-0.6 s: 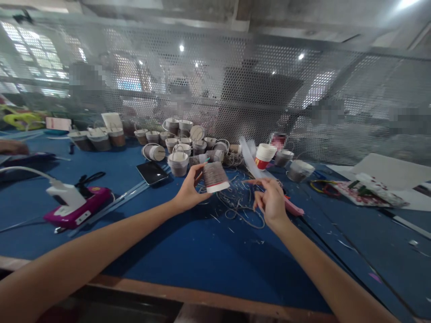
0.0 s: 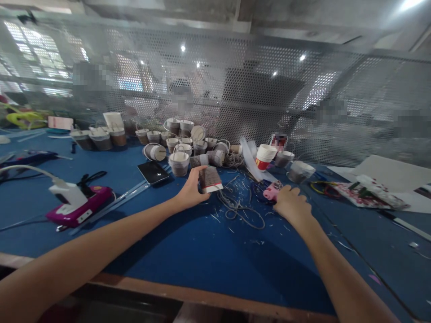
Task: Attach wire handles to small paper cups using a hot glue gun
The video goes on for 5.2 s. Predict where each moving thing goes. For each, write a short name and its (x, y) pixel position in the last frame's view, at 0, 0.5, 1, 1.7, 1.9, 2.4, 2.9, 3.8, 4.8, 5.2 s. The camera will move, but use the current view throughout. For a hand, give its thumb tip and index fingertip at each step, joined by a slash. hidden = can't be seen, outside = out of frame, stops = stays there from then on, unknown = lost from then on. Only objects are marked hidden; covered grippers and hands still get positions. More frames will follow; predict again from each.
pink hot glue gun: (276, 194) (278, 169) (245, 188) (244, 189) (247, 187) (252, 184) (289, 203) (286, 200) stops
right hand: (276, 205)/(284, 193) (270, 176)/(271, 180) (238, 198)/(238, 200) (236, 198)/(240, 203) (240, 195)/(243, 199) (245, 191)/(248, 199) (260, 189)/(272, 178) (246, 191)/(245, 192) (240, 194)/(238, 201) (255, 181)/(252, 192)

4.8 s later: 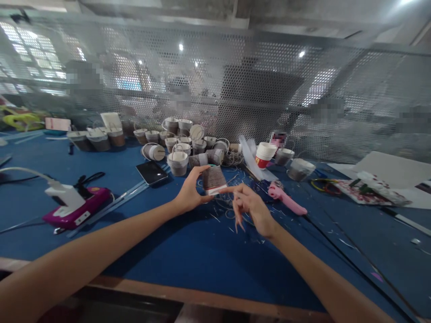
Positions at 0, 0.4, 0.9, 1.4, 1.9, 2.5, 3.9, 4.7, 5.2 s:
twine-wrapped paper cup: (215, 180) (214, 179) (222, 186) (223, 189) (217, 182) (217, 178) (212, 174) stops
pink hot glue gun: (286, 198) (286, 198) (286, 198) (286, 198) (286, 198) (286, 198) (271, 192) (243, 187) (245, 186)
left hand: (214, 194)/(211, 168) (213, 193)/(208, 166) (217, 206)/(217, 173) (217, 202)/(215, 167) (212, 195)/(213, 170) (212, 192)/(209, 163) (214, 191)/(203, 168) (210, 189)/(203, 166) (210, 188)/(202, 165)
right hand: (240, 193)/(238, 200) (255, 180)/(251, 191) (234, 205)/(242, 169) (231, 204)/(240, 171) (239, 197)/(237, 198) (257, 186)/(254, 189) (266, 196)/(274, 191) (239, 188)/(236, 204) (241, 185)/(244, 205)

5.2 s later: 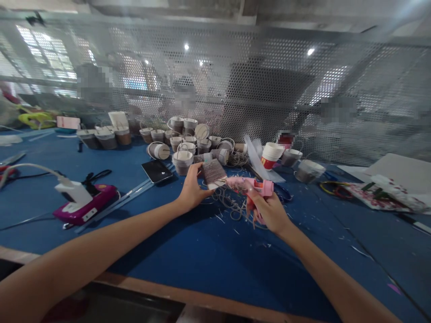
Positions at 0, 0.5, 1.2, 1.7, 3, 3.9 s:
twine-wrapped paper cup: (215, 174) (215, 172) (216, 174) (221, 182) (219, 178) (223, 180)
pink hot glue gun: (252, 188) (259, 181) (302, 204) stops
loose twine: (238, 205) (238, 205) (240, 197) (248, 207) stops
left hand: (215, 189)/(207, 165) (216, 188)/(206, 165) (217, 190)/(208, 165) (218, 196)/(215, 171) (219, 194)/(214, 165) (222, 202)/(216, 170)
right hand: (247, 186)/(249, 207) (255, 179)/(258, 199) (231, 201)/(237, 204) (266, 177)/(260, 184) (278, 182)/(281, 183) (253, 195)/(260, 176)

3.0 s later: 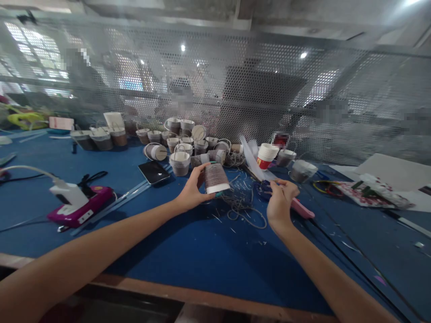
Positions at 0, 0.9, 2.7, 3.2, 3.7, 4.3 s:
twine-wrapped paper cup: (216, 179) (219, 180) (185, 155) (208, 169) (210, 177) (211, 176)
pink hot glue gun: (297, 205) (297, 205) hidden (283, 172) (247, 191) (245, 190)
left hand: (216, 194)/(211, 165) (219, 201)/(213, 170) (182, 158)/(173, 153) (209, 184)/(200, 160) (209, 190)/(207, 164) (209, 189)/(207, 164)
right hand: (272, 182)/(275, 182) (249, 194)/(256, 176) unknown

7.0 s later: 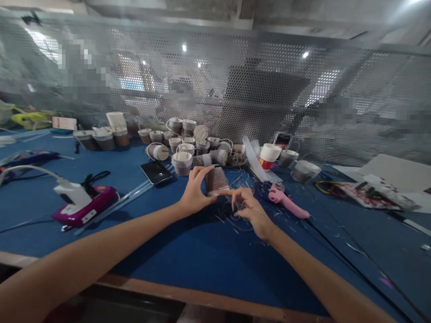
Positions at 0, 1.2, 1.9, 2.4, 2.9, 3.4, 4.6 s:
twine-wrapped paper cup: (217, 181) (219, 176) (221, 180) (221, 177) (229, 188) (214, 173) (213, 174)
pink hot glue gun: (287, 202) (287, 202) (287, 202) (287, 202) (287, 202) (287, 202) (253, 190)
left hand: (215, 193)/(215, 168) (213, 190)/(210, 165) (215, 194)/(214, 169) (217, 193)/(211, 167) (223, 209)/(224, 174) (215, 186)/(206, 161) (217, 189)/(208, 162)
right hand: (240, 215)/(236, 207) (254, 202)/(251, 196) (246, 208)/(242, 202) (264, 190)/(265, 186) (235, 203)/(245, 176) (263, 189)/(266, 167) (245, 198)/(243, 200)

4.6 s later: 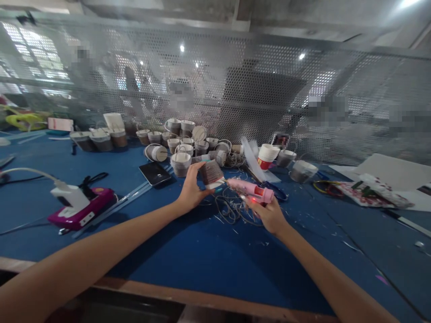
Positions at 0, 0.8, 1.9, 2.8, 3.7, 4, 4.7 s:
pink hot glue gun: (252, 190) (250, 190) (270, 192) (278, 205) (278, 205) (266, 195) (270, 198)
long translucent glue stick: (118, 205) (118, 205) (118, 205) (118, 205) (118, 205) (118, 205) (105, 216)
left hand: (216, 189)/(207, 163) (216, 189)/(208, 164) (217, 189)/(208, 165) (217, 192)/(211, 168) (216, 192)/(211, 167) (209, 192)/(215, 169) (151, 194)/(148, 191)
right hand: (244, 198)/(242, 200) (242, 198)/(237, 195) (269, 198)/(279, 186) (253, 209)/(250, 188) (263, 191)/(267, 187) (266, 187)/(276, 182) (270, 206)/(278, 196)

